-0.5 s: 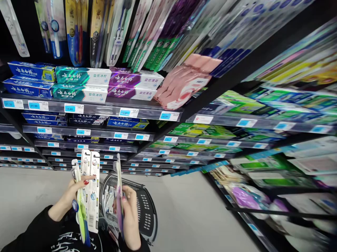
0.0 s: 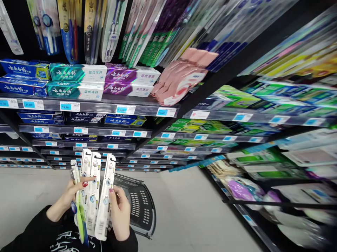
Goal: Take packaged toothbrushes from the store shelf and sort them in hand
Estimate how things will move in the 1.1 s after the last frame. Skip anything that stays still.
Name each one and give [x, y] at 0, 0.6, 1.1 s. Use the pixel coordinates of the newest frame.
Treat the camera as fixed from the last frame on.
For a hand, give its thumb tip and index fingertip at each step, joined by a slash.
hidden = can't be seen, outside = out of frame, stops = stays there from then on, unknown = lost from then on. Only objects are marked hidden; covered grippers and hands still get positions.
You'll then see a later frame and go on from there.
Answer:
left hand: [86, 182]/[94, 178] [91, 189]/[98, 184] [90, 187]/[95, 183]

